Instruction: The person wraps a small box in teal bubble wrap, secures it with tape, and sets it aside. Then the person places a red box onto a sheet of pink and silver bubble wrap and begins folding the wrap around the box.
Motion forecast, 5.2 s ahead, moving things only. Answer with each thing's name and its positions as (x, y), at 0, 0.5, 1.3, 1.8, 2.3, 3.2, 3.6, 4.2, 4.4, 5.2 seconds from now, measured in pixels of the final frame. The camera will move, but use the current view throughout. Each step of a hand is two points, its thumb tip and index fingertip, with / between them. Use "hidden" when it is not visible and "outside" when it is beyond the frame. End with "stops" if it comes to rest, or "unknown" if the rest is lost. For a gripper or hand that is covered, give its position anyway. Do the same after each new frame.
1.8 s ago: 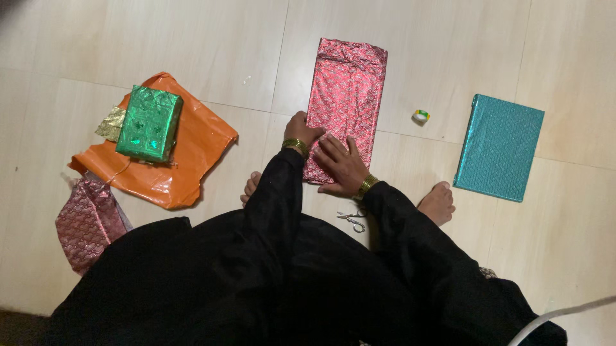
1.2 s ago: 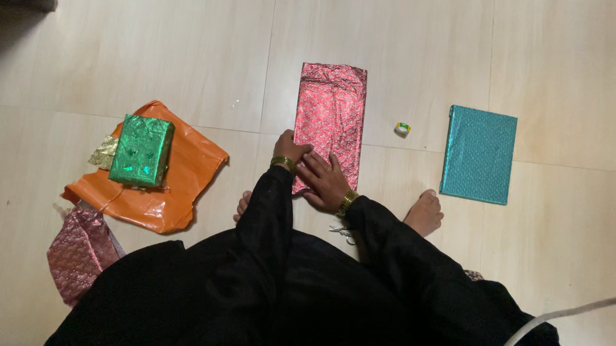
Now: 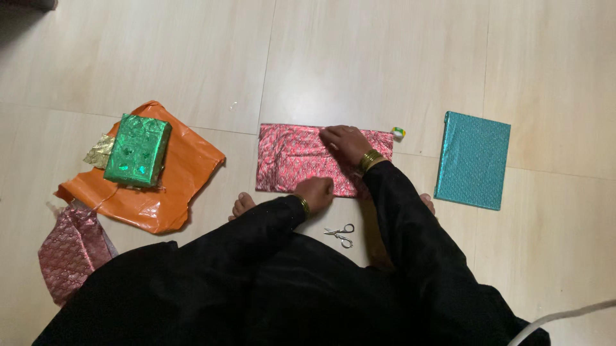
left hand: (331, 194)/(329, 192) (293, 153)/(294, 142) (261, 142)/(253, 137) (264, 146)/(254, 137) (266, 146)/(254, 134) (266, 145)/(255, 135) (267, 146)/(256, 135) stops
right hand: (328, 145)/(321, 130) (391, 145)/(390, 140) (408, 128)/(410, 124) (397, 130)/(413, 113) (398, 135)/(402, 126) (396, 136)/(403, 120) (401, 133)/(396, 134) (412, 133)/(402, 136) (413, 136)/(405, 140) (411, 133)/(409, 128)

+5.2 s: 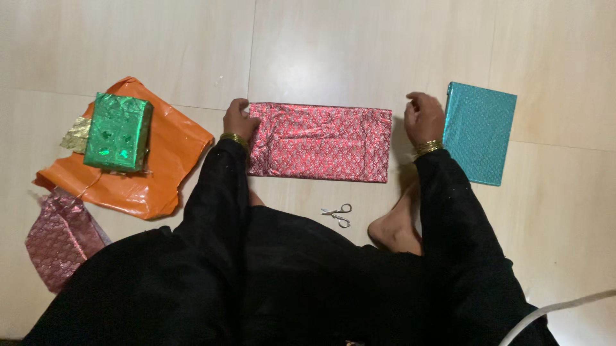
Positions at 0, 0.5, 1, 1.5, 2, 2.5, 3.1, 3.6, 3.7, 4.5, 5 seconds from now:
left hand: (259, 120)/(245, 103) (289, 122)/(293, 111) (297, 136)/(310, 114) (302, 134)/(315, 108) (304, 136)/(317, 109) (303, 141)/(316, 109) (307, 135)/(311, 117) (308, 125)/(308, 116) (308, 124)/(307, 117) (309, 119)/(309, 122) (312, 119)/(310, 121)
right hand: (411, 105)/(410, 99) (357, 128)/(359, 113) (347, 111)/(349, 104) (349, 109)/(350, 107) (356, 107)/(355, 105) (365, 101)/(364, 100) (376, 93)/(383, 86) (357, 123)/(361, 109) (354, 123)/(361, 107) (346, 122)/(346, 108) (349, 119)/(356, 106)

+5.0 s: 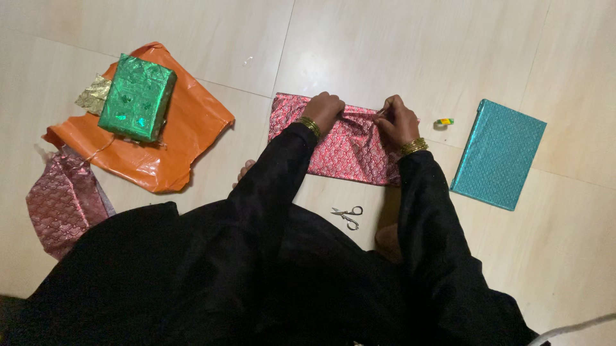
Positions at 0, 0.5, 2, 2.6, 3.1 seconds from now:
left hand: (340, 113)/(339, 114) (335, 110)/(336, 110) (358, 134)/(369, 121) stops

